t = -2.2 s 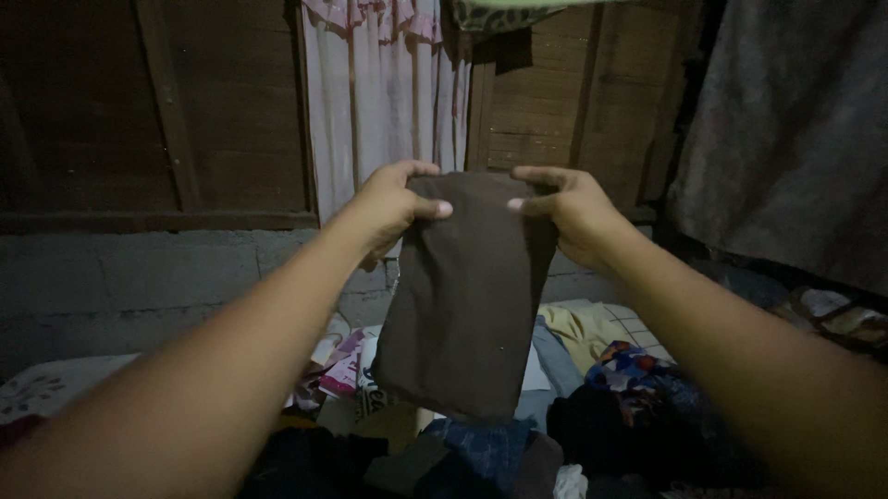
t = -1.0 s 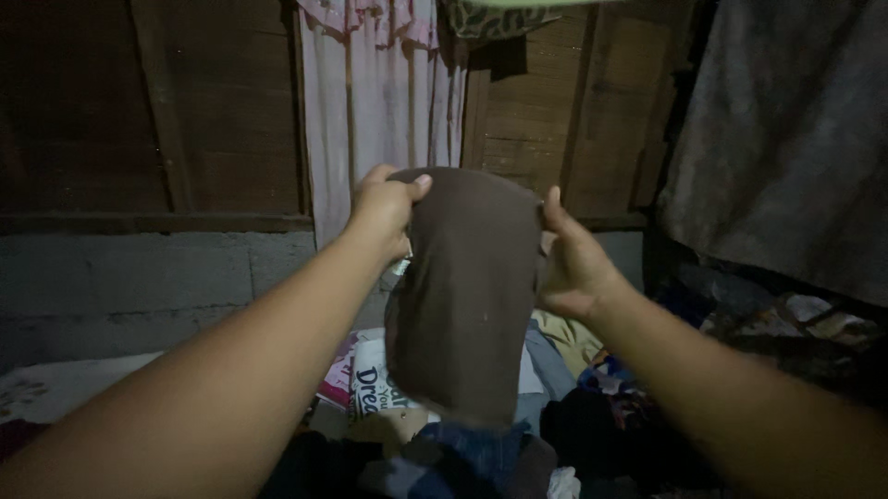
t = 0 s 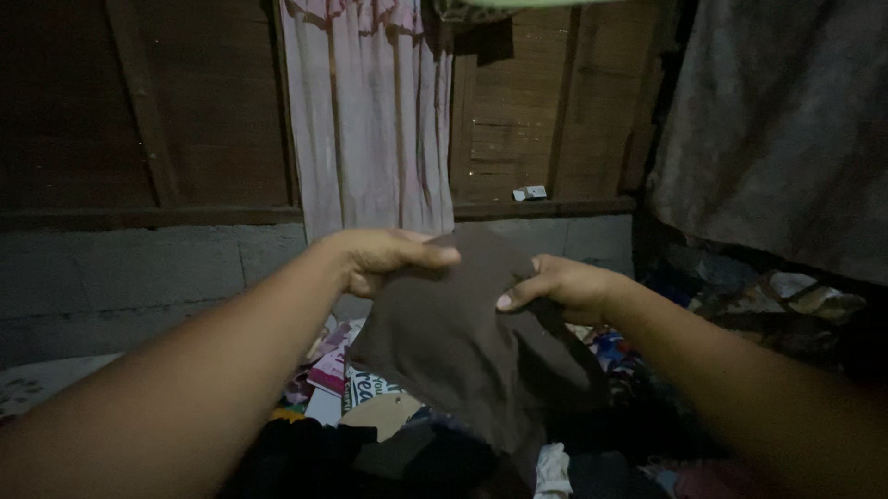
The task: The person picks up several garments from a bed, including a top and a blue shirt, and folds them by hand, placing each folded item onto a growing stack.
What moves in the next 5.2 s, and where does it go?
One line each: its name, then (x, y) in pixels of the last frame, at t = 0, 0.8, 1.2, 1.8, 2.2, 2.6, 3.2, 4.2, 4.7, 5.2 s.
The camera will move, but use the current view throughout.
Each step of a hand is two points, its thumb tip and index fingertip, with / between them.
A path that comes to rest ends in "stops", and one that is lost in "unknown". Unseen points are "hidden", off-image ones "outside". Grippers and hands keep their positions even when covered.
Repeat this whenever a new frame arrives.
brown top: (472, 333) (600, 377) (693, 453) (861, 458) outside outside outside hidden outside outside
left hand: (453, 244)/(468, 264) (558, 370)/(588, 315) (613, 482)/(681, 469) (829, 445)/(846, 458) (852, 404)/(855, 409) (874, 331)/(867, 350) outside unknown
right hand: (507, 304)/(491, 289) (682, 388)/(574, 391) (755, 448)/(752, 427) outside outside outside outside unknown

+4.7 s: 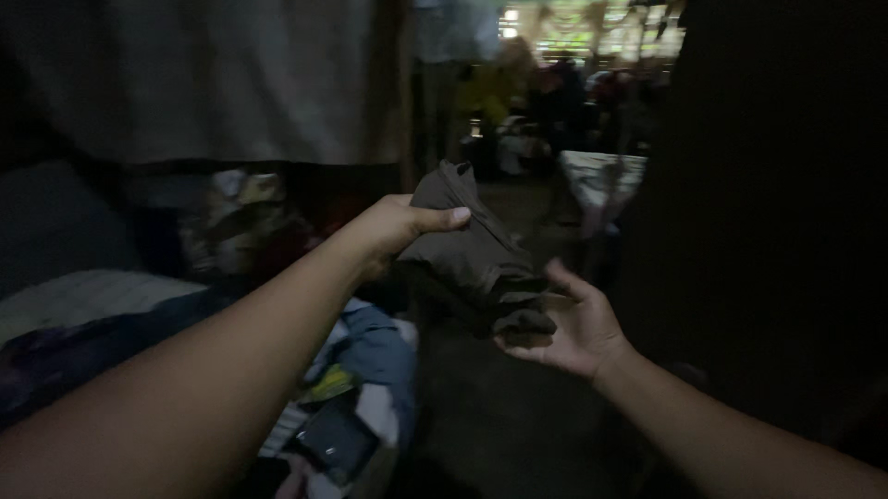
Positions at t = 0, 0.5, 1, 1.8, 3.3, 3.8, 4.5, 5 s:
brown top: (475, 256) (300, 363) (175, 421) (202, 282) (148, 339) stops
left hand: (467, 216)/(463, 215) (255, 343)/(254, 338) (108, 424)/(126, 405) (155, 295)/(153, 279) outside outside outside outside
right hand: (554, 263)/(511, 293) (335, 342)/(332, 355) (207, 398)/(224, 366) (231, 265)/(232, 229) outside outside outside outside

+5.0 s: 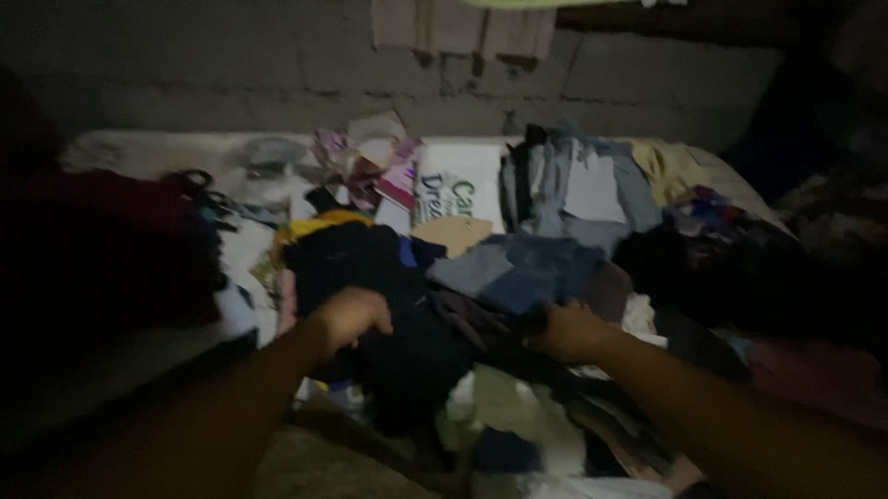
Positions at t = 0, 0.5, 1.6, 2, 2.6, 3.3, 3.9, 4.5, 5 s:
dark navy long-sleeve shirt: (400, 358) (381, 225) (374, 48) (347, 22) (353, 76) outside outside outside (483, 15)
left hand: (383, 326)/(385, 328) (313, 52)/(330, 29) outside outside outside outside outside unknown
right hand: (527, 346)/(541, 307) (390, 172)/(430, 126) outside outside outside outside outside outside outside

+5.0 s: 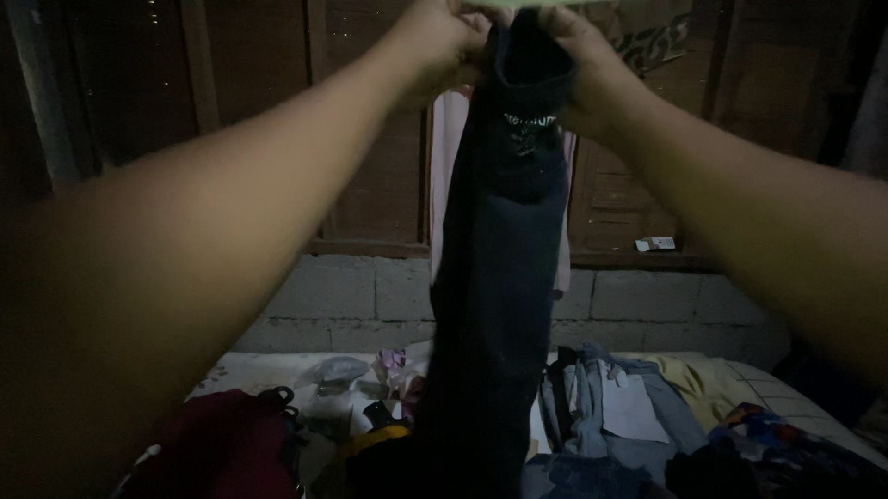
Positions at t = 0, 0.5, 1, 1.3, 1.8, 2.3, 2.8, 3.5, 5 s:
dark navy long-sleeve shirt: (493, 270) (440, 296) (455, 313) (449, 315) (408, 331) (399, 325) (386, 320) (364, 317) (342, 293)
left hand: (494, 40)/(503, 31) (457, 69)/(469, 62) (461, 98)/(458, 108) (443, 149)/(445, 148) (430, 168)/(437, 162) (387, 150)/(394, 155) (356, 152)/(358, 158) (371, 152)/(356, 142) (277, 107)/(278, 121)
right hand: (552, 19)/(523, 30) (485, 78)/(488, 79) (463, 131)/(472, 127) (459, 154)/(464, 149) (462, 207)/(459, 210) (459, 272)/(468, 266) (492, 243)/(480, 249) (449, 277)/(456, 280) (485, 405)/(493, 409)

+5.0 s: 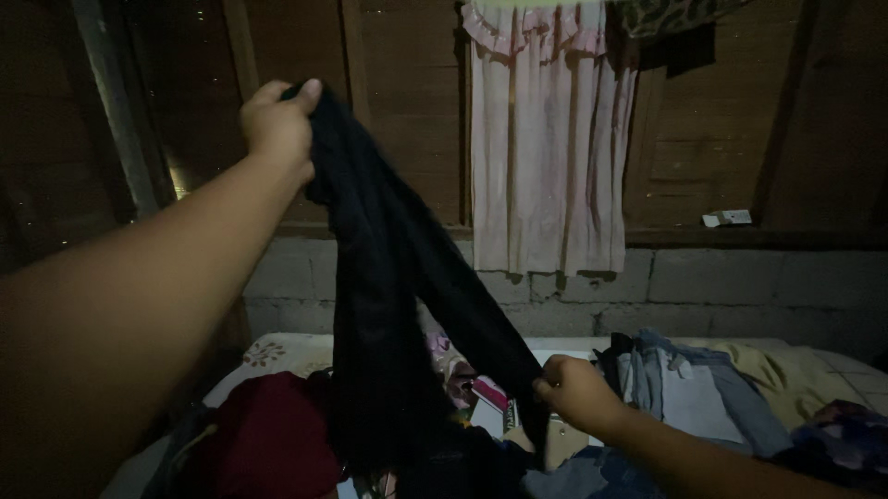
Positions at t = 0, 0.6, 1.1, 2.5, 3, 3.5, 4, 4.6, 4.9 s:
dark navy long-sleeve shirt: (386, 270) (410, 266) (406, 288) (338, 309) (344, 327) (367, 365) (434, 259) (486, 255) (434, 422)
left hand: (316, 82)/(318, 97) (379, 47)/(373, 48) (356, 51)/(352, 63) (277, 200)/(271, 202) (283, 233)/(271, 226) (303, 301)/(290, 305) (392, 167)/(379, 157) (388, 201)/(388, 192) (280, 358)/(294, 346)
right hand: (532, 385)/(541, 389) (524, 378)/(524, 374) (461, 417)/(489, 417) (670, 349)/(680, 358) (684, 351)/(701, 348) (693, 403)/(709, 391) (794, 258)/(759, 254) (797, 290)/(827, 294) (686, 399)/(670, 401)

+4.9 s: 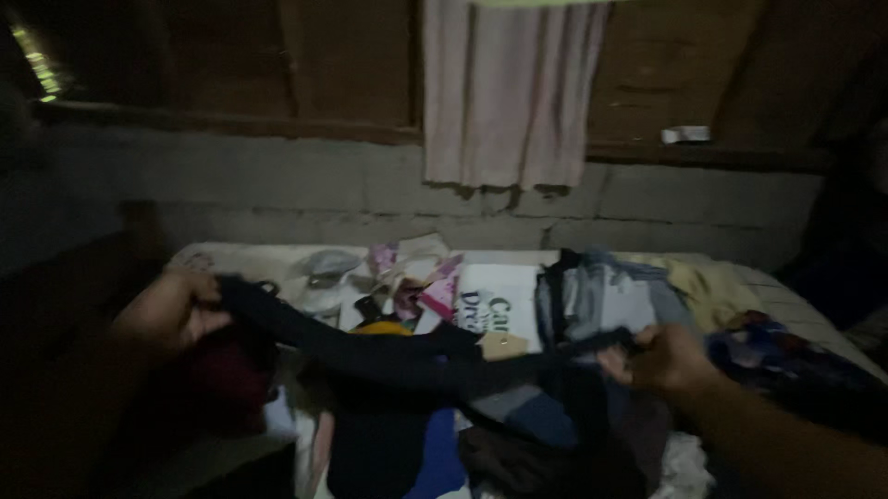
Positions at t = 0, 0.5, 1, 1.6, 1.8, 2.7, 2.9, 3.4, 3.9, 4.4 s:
dark navy long-sleeve shirt: (388, 358) (387, 379) (397, 251) (642, 176) (879, 91) (507, 381) (494, 390) (498, 400) (516, 383) (514, 362)
left hand: (209, 291)/(226, 277) (235, 322)/(236, 303) (314, 117)/(321, 111) (621, 2)/(631, 8) outside (416, 285)/(425, 277) (397, 310)/(406, 294) (374, 345)/(389, 328) (335, 368)/(340, 365) (372, 365)/(356, 365)
right hand: (643, 334)/(628, 334) (617, 343)/(618, 351) (636, 335)/(626, 370) outside outside outside outside (745, 399)/(728, 423) (718, 335)/(679, 302) (737, 324)/(721, 333)

